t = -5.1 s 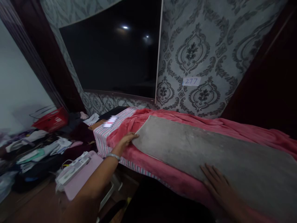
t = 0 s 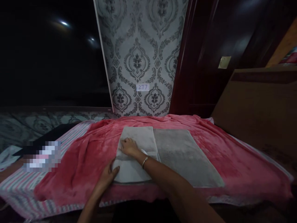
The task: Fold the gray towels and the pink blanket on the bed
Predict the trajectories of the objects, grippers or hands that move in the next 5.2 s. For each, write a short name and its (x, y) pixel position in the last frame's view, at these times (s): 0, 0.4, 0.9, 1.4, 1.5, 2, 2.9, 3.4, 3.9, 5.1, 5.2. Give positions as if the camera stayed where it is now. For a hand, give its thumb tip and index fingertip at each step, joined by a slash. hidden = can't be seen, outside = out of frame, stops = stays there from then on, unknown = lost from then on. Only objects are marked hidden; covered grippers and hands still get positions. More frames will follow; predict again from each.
left hand: (120, 163)/(118, 155) (136, 168)/(136, 157) (157, 180)/(158, 165) (151, 159)/(155, 154) (148, 143)/(150, 137) (156, 136)/(155, 131) (154, 134)/(155, 132) (154, 150)/(152, 140) (155, 151)/(157, 143) (153, 189)/(154, 170) (152, 187)/(155, 170)

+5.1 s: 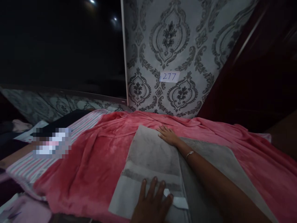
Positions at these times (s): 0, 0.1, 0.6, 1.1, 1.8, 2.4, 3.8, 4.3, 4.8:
gray towel: (181, 177) (181, 177) (181, 177) (181, 177) (181, 177) (181, 177) (181, 177) (174, 169) (185, 180)
left hand: (168, 222)/(172, 196) (166, 218)/(173, 196) (148, 197)/(152, 177) (149, 204)/(149, 179) (149, 206)/(146, 178) outside/(197, 202) (204, 218)/(212, 199) (204, 217)/(212, 198) (189, 177)/(188, 163)
right hand: (158, 135)/(156, 129) (158, 135)/(156, 129) (139, 150)/(135, 141) (138, 136)/(136, 130) (152, 145)/(148, 136) (174, 154)/(168, 143) (213, 152)/(210, 144) (227, 160)/(227, 151) (253, 181)/(243, 184)

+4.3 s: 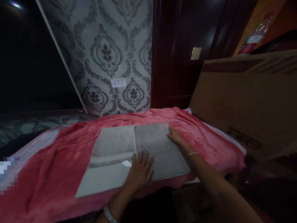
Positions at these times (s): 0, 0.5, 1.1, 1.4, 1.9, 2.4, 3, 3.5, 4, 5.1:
gray towel: (137, 154) (135, 154) (118, 157) (120, 157) (122, 156) (122, 155) (117, 158) stops
left hand: (151, 171)/(154, 158) (130, 148)/(134, 142) (106, 148)/(110, 148) (111, 151)/(111, 148) (111, 155)/(111, 151) (106, 155)/(104, 144) (128, 165)/(125, 151) (127, 167)/(125, 151) (127, 167)/(124, 153) (120, 178)/(116, 162)
right hand: (166, 133)/(167, 128) (170, 137)/(168, 141) (121, 143)/(121, 138) (145, 137)/(145, 135) (149, 141)/(149, 139) (150, 142)/(149, 139) (126, 145)/(123, 138) (129, 132)/(130, 128) (125, 133)/(125, 128) unknown

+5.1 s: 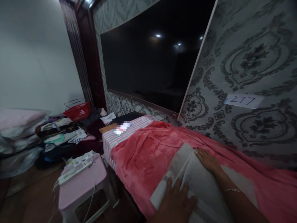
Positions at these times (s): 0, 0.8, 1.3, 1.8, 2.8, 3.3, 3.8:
left hand: outside/(199, 198) outside/(200, 200) outside/(201, 200) outside/(200, 200) outside/(194, 192) (176, 205)/(182, 189) (168, 199)/(178, 190)

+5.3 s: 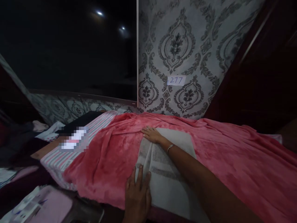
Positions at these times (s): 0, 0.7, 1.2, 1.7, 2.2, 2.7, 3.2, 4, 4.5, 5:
gray towel: (168, 170) (168, 170) (174, 172) (173, 169) (174, 170) (173, 167) (173, 169) (172, 166) (175, 170) (173, 168)
left hand: (145, 186)/(149, 173) (148, 186)/(151, 172) (141, 191)/(145, 181) (156, 202)/(159, 190) (162, 189)/(162, 188) (162, 187)/(161, 188) (153, 199)/(161, 198) (154, 200)/(157, 203) (161, 201)/(159, 201) (155, 200)/(162, 195)
right hand: (142, 135)/(140, 130) (167, 164)/(163, 152) outside/(199, 197) (205, 217)/(193, 202) (209, 218)/(197, 204) (193, 212)/(185, 207) (193, 211)/(185, 206) (195, 217)/(189, 218) (201, 215)/(191, 208) (197, 213)/(187, 204)

